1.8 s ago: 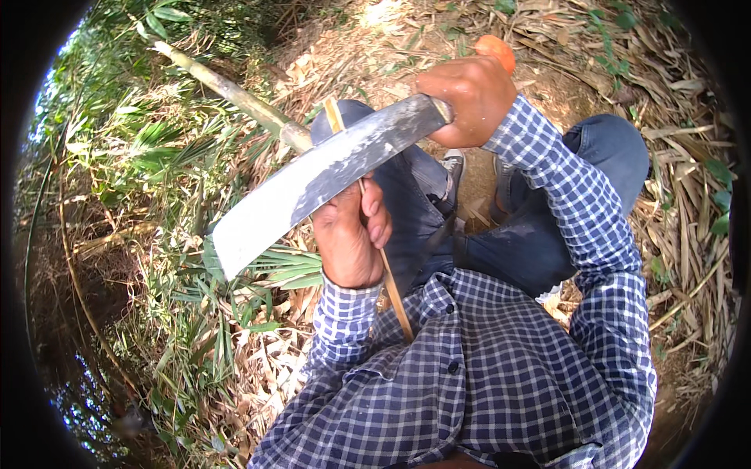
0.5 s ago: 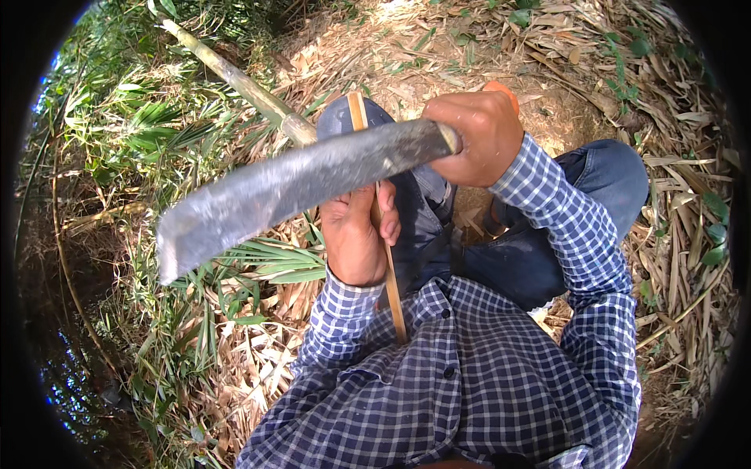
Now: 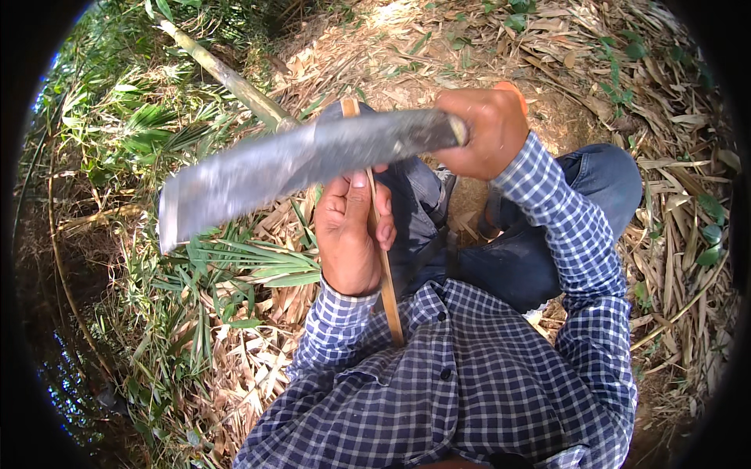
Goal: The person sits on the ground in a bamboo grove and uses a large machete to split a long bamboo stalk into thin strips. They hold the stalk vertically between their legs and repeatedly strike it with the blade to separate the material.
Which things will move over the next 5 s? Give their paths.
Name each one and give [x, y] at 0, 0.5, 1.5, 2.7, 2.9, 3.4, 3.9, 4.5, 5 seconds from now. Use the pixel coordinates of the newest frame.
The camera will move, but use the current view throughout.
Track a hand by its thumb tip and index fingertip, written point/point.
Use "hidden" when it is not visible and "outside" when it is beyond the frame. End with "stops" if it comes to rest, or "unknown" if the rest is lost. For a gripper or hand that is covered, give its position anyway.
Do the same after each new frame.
machete with orange handle: [350, 143] [357, 116] [352, 202] [351, 205] [357, 181] [350, 190] [357, 147] [359, 150] [370, 86]
left hand: [358, 172]/[380, 170] [362, 196]/[378, 190] [372, 209]/[383, 208] [367, 204]/[382, 203] [368, 201]/[381, 198] [363, 201]/[380, 201] [367, 200]/[382, 198] [373, 201]/[382, 198] [374, 210]/[377, 196]
right hand: [431, 137]/[442, 116] [437, 122]/[451, 107] [423, 169]/[428, 144] [420, 173]/[425, 150] [421, 150]/[428, 131] [417, 159]/[429, 142] [431, 139]/[445, 125] [429, 139]/[440, 124] [437, 102]/[447, 88]

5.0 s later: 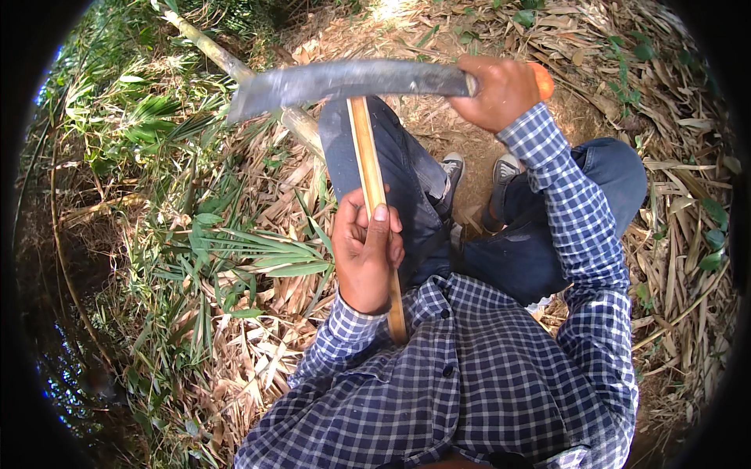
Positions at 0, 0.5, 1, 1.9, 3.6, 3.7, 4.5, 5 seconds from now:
machete with orange handle: [378, 77] [364, 151] [373, 96] [376, 95] [370, 186] [374, 161] [374, 158] [378, 104]
left hand: [380, 203]/[383, 189] [373, 191]/[387, 184] [369, 188]/[387, 186] [368, 195]/[388, 198] [387, 199]/[394, 194] [387, 197]/[389, 189] [392, 203]/[387, 178] [396, 204]/[379, 169]
right hand: [446, 96]/[456, 81] [429, 138]/[440, 120] [453, 106]/[462, 91] [447, 103]/[459, 90] [430, 154]/[442, 138] [435, 141]/[447, 124] [435, 143]/[444, 125] [454, 112]/[469, 101]

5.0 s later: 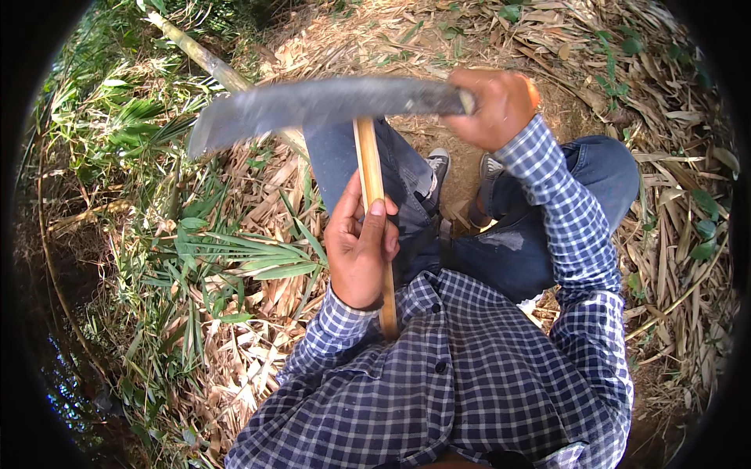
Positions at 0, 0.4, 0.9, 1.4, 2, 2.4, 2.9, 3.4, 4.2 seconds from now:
machete with orange handle: [361, 98] [359, 120] [353, 170] [360, 111] [351, 166] [349, 162] [351, 173] [352, 154] [346, 180]
left hand: [382, 201]/[364, 165] [385, 204]/[364, 166] [383, 205]/[365, 171] [389, 205]/[368, 169] [388, 199]/[369, 164] [385, 207]/[364, 169] [389, 206]/[371, 170] [391, 208]/[371, 168] [381, 200]/[381, 175]
right hand: [440, 105]/[455, 93] [430, 119]/[442, 104] [418, 142]/[428, 122] [434, 110]/[445, 93] [423, 142]/[429, 123] [412, 143]/[424, 127] [421, 145]/[426, 126] [418, 132]/[431, 115] [413, 156]/[424, 137]

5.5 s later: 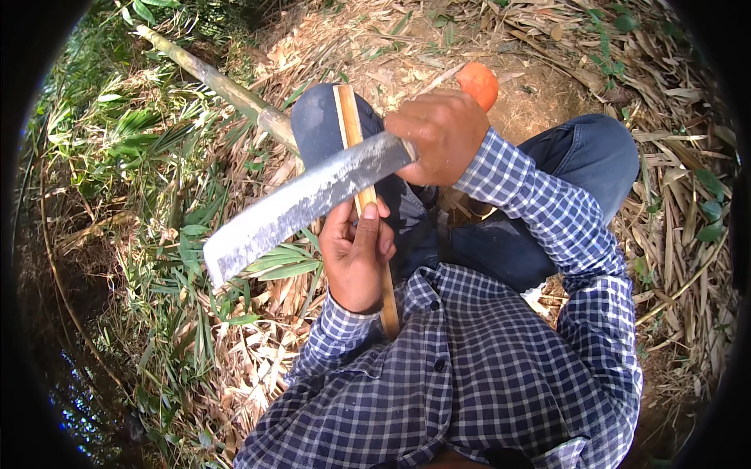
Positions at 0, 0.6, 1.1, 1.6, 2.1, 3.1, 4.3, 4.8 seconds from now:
machete with orange handle: [336, 183] [334, 151] [335, 142] [336, 140] [332, 134] [333, 161] [333, 155] [338, 107]
left hand: [374, 203]/[368, 177] [377, 207]/[357, 170] [378, 206]/[357, 166] [381, 206]/[360, 167] [363, 195]/[363, 168] [364, 197]/[369, 174] [365, 191]/[371, 163] [364, 189]/[373, 162]
right hand: [397, 147]/[409, 128] [398, 140]/[410, 117] [391, 132]/[411, 114] [393, 127]/[410, 108] [408, 124]/[420, 112] [396, 140]/[408, 120] [408, 142]/[412, 119] [411, 98]/[423, 84]

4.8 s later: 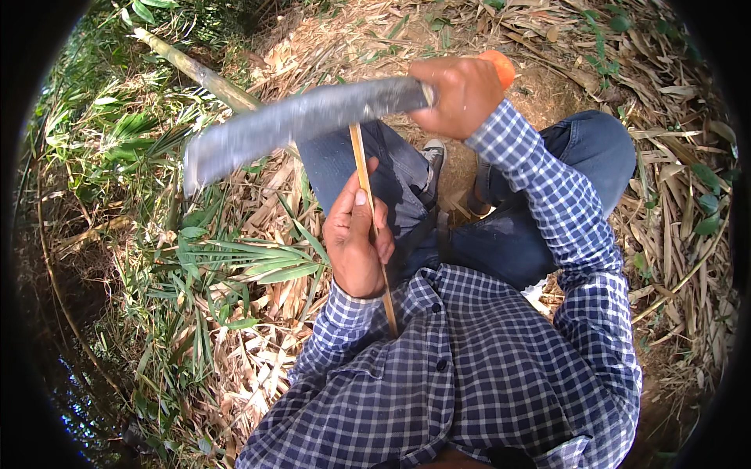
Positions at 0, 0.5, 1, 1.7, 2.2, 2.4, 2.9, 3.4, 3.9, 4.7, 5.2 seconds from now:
machete with orange handle: [337, 110] [335, 123] [342, 81] [341, 142] [348, 106] [349, 85] [411, 27] [344, 148] [343, 113] [365, 24] [336, 158]
split bamboo strip: [370, 209] [357, 189] [361, 194] [367, 175] [371, 190] [367, 184] [348, 168] [356, 166] [360, 170] [365, 179] [355, 162]
left hand: [364, 192]/[372, 164] [329, 151]/[363, 140] [353, 169]/[366, 155] [363, 168]/[379, 164] [370, 192]/[385, 185] [371, 192]/[384, 184] [363, 173]/[358, 151] [355, 167]/[367, 158] [362, 179]/[358, 148] [368, 201]/[358, 166] [361, 170]/[365, 165]
right hand: [409, 101]/[420, 87] [408, 119]/[422, 107] [413, 101]/[430, 91] [401, 131]/[418, 116] [417, 100]/[430, 91] [427, 93]/[439, 85] [439, 74]/[446, 70] [408, 131]/[420, 116] [420, 109]/[436, 97] [439, 72]/[451, 65] [408, 141]/[419, 121]

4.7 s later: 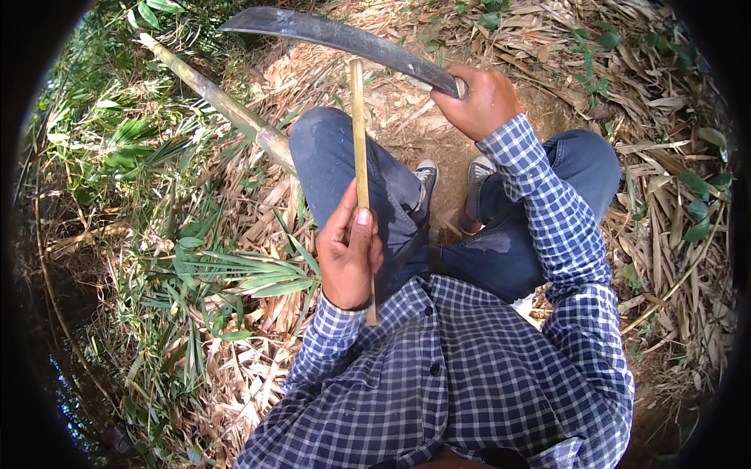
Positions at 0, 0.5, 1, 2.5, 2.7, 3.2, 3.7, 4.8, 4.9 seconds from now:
machete with orange handle: [366, 46] [336, 171] [351, 64] [339, 145] [350, 101] [352, 88] [336, 166] [347, 123] [350, 114]
split bamboo strip: [363, 191] [353, 174] [370, 195] [370, 188] [373, 198] [363, 190] [365, 185] [367, 202] [367, 202]
left hand: [365, 210]/[356, 178] [359, 182]/[363, 178] [368, 200]/[368, 174] [374, 202]/[365, 169] [378, 216]/[369, 182] [367, 200]/[362, 167] [360, 191]/[374, 173] [370, 215]/[373, 181] [370, 216]/[372, 183]
right hand: [433, 92]/[444, 85] [403, 156]/[414, 138] [426, 104]/[436, 92] [411, 137]/[422, 119] [419, 116]/[432, 103] [428, 115]/[437, 107] [403, 150]/[419, 136] [415, 127]/[429, 114] [415, 123]/[431, 111]

